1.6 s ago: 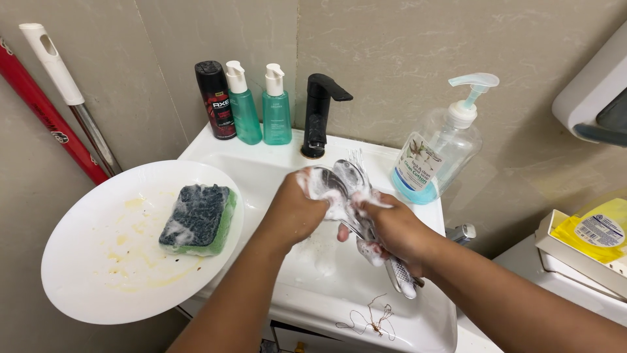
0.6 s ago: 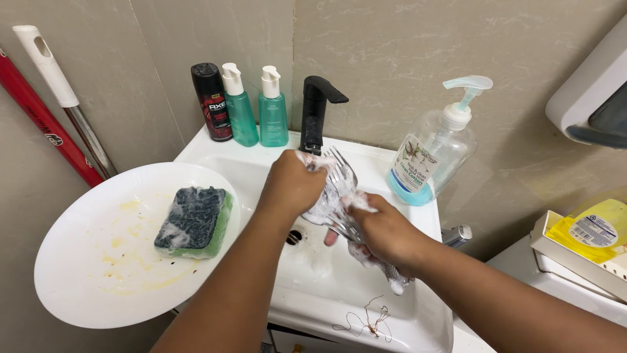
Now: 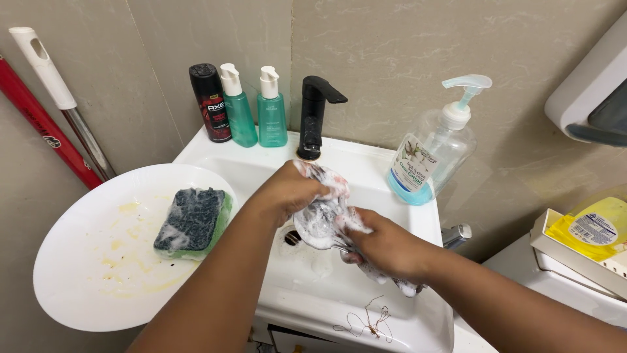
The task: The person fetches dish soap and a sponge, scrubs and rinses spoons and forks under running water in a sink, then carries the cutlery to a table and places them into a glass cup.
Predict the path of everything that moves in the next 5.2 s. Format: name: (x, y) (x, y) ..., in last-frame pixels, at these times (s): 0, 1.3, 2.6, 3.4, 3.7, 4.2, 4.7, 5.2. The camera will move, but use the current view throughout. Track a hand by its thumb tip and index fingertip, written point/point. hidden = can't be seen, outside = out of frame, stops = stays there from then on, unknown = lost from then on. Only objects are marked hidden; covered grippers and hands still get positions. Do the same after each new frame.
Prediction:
bunch of metal spoons and forks: (343, 227) (390, 236) (332, 223) (344, 216) (341, 215) (344, 224) (343, 217) (346, 214)
black faucet lever: (324, 89) (384, 58) (338, 79) stops
left hand: (334, 186)/(333, 181) (442, 120)/(422, 125) (304, 166)/(324, 176) (313, 160)/(322, 182) (315, 169)/(316, 188) (324, 173)/(330, 187) (326, 178)/(329, 189) (321, 172)/(331, 191)
right hand: (341, 225)/(340, 218) (394, 230)/(376, 226) (312, 195)/(311, 217) (323, 191)/(322, 204) (323, 192)/(326, 206) (328, 197)/(325, 211) (329, 196)/(328, 206) (324, 181)/(332, 202)

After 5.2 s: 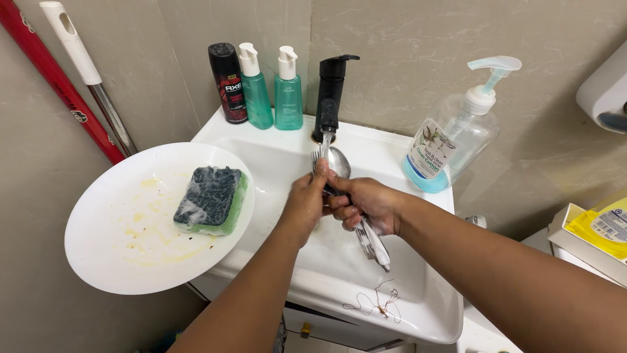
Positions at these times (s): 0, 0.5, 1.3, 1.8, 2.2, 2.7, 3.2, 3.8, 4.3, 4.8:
bunch of metal spoons and forks: (350, 208) (341, 211) (321, 192) (331, 191) (324, 201) (320, 203) (341, 199) (343, 216) (345, 229) (343, 231)
left hand: (325, 164)/(335, 184) (322, 166)/(333, 176) (300, 169)/(326, 183) (334, 193)/(349, 211) (348, 202)/(350, 209) (330, 197)/(338, 209) (341, 200)/(340, 203) (321, 174)/(327, 183) (322, 179)/(318, 183) (312, 172)/(321, 187)
right hand: (328, 173)/(335, 195) (327, 179)/(323, 195) (307, 174)/(306, 187) (310, 162)/(315, 174) (302, 177)/(310, 187) (302, 176)/(303, 195) (322, 171)/(322, 181) (327, 184)/(324, 198) (325, 193)/(323, 210) (320, 195)/(327, 212)

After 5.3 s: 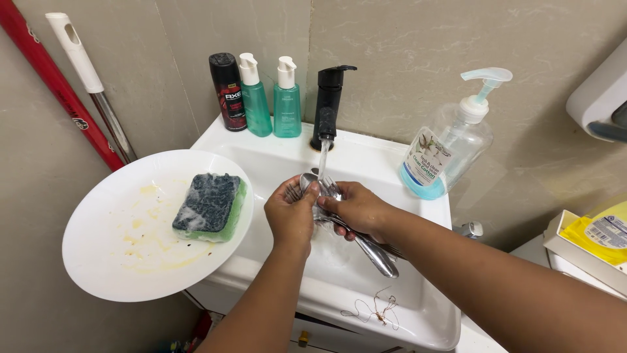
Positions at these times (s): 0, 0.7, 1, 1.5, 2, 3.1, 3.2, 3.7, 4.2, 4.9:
bunch of metal spoons and forks: (345, 224) (346, 219) (342, 222) (345, 230) (337, 222) (344, 214) (338, 208) (319, 195) (329, 197) (336, 189)
left hand: (315, 185)/(310, 179) (302, 169)/(318, 172) (303, 170)/(310, 169) (297, 165)/(310, 177) (302, 180)/(306, 173) (313, 164)/(327, 181) (318, 164)/(330, 179) (314, 175)/(334, 199) (335, 190)/(352, 200) (362, 213)/(369, 226)
right hand: (319, 200)/(321, 208) (317, 186)/(318, 198) (317, 191)/(317, 208) (313, 195)/(315, 211) (312, 197)/(314, 204) (313, 178)/(312, 197) (316, 176)/(309, 187) (306, 160)/(306, 174) (310, 161)/(316, 176) (298, 163)/(310, 170)

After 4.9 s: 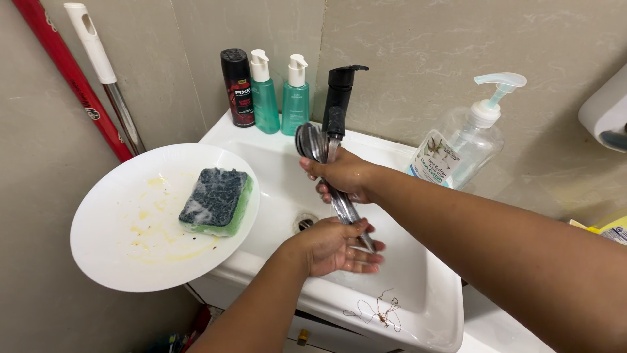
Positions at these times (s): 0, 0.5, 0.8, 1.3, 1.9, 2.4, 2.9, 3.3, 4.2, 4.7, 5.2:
bunch of metal spoons and forks: (336, 191) (328, 188) (325, 200) (331, 210) (334, 218) (339, 218) (344, 215) (350, 219) (341, 222) (343, 227) (342, 228)
left hand: (361, 217)/(367, 230) (350, 211)/(339, 202) (339, 206)/(330, 196) (313, 184)/(318, 186) (314, 181)/(314, 188) (303, 173)/(310, 194) (316, 191)/(317, 190) (313, 187)/(320, 205) (306, 186)/(310, 187) (300, 185)/(308, 187) (315, 184)/(313, 186)
right hand: (299, 163)/(312, 170) (312, 162)/(307, 179) (314, 179)/(309, 185) (318, 187)/(311, 200) (322, 194)/(318, 210) (329, 189)/(322, 205) (329, 194)/(332, 204) (335, 194)/(336, 206) (319, 197)/(319, 208) (318, 204)/(319, 217) (321, 198)/(322, 213)

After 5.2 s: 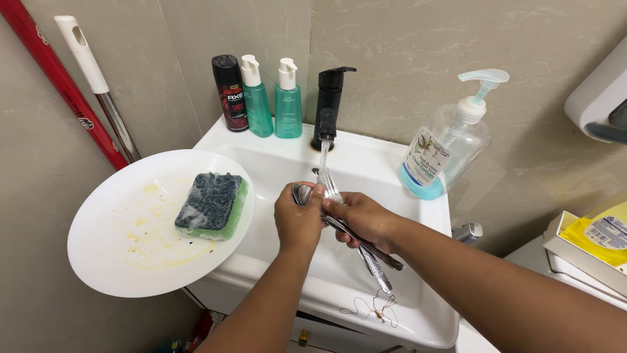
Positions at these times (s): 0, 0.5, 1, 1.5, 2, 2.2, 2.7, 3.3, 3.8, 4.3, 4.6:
bunch of metal spoons and forks: (347, 229) (342, 224) (333, 226) (331, 219) (335, 224) (334, 227) (340, 226) (338, 223) (337, 232) (344, 232) (345, 227)
right hand: (324, 200)/(326, 215) (324, 188)/(324, 216) (314, 197)/(317, 222) (320, 194)/(315, 207) (319, 195)/(314, 213) (313, 203)/(315, 216) (319, 199)/(321, 212) (323, 190)/(318, 214) (313, 202)/(314, 222) (318, 205)/(321, 224) (322, 197)/(325, 221)

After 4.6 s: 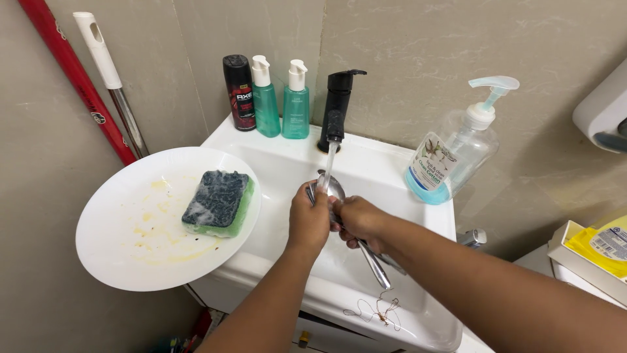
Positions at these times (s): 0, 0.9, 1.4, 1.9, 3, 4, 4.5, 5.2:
bunch of metal spoons and forks: (351, 228) (346, 222) (344, 217) (346, 216) (357, 231) (346, 229) (328, 203) (327, 203)
left hand: (318, 186)/(322, 189) (324, 188)/(327, 187) (321, 192)/(325, 202) (319, 190)/(332, 204) (319, 186)/(328, 179) (316, 174)/(326, 184) (313, 176)/(325, 186) (322, 194)/(338, 198)
right hand: (328, 199)/(331, 223) (330, 202)/(329, 213) (334, 198)/(331, 213) (331, 196)/(328, 211) (338, 202)/(336, 217) (327, 190)/(328, 218) (316, 184)/(311, 193) (307, 180)/(304, 208)

